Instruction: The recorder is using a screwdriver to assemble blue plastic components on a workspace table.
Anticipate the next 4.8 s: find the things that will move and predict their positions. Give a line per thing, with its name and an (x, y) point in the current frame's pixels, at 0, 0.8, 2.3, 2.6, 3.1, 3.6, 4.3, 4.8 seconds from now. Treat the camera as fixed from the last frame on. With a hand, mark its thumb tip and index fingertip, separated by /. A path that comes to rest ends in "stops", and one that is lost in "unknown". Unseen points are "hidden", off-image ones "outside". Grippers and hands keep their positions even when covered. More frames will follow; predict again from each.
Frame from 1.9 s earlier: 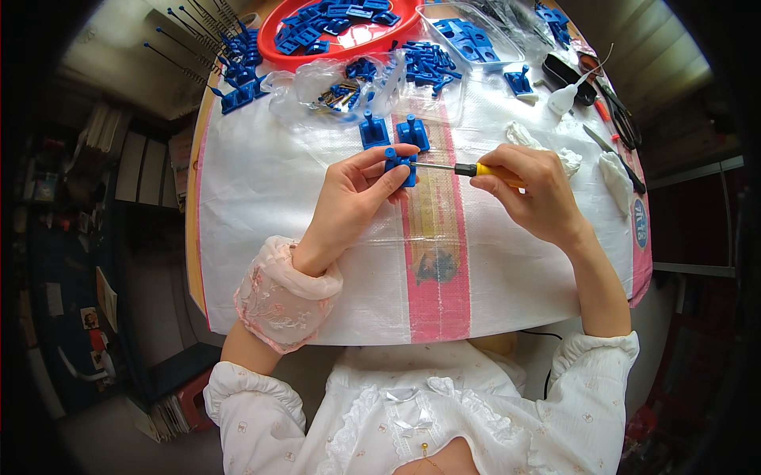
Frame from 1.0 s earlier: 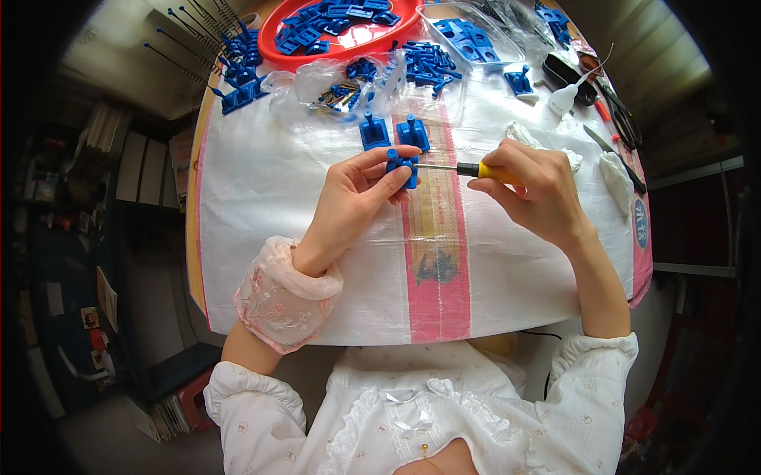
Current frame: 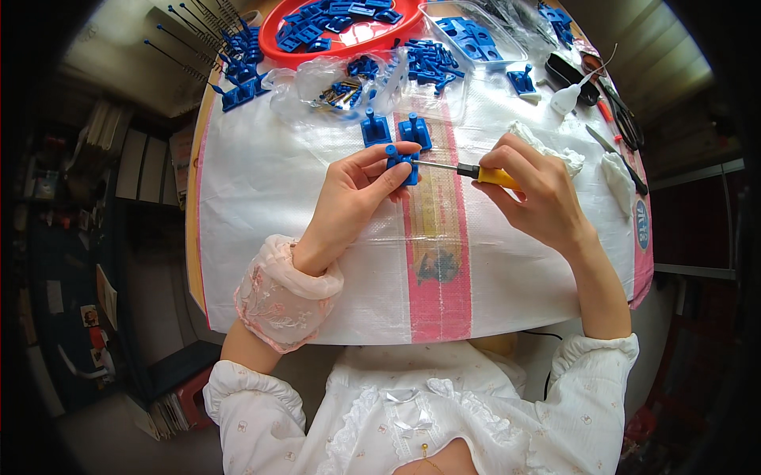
right hand: (478, 186)/(490, 169) (477, 184)/(488, 175) (475, 180)/(483, 156) (478, 181)/(483, 169) (479, 182)/(496, 171) (479, 183)/(495, 183) stops

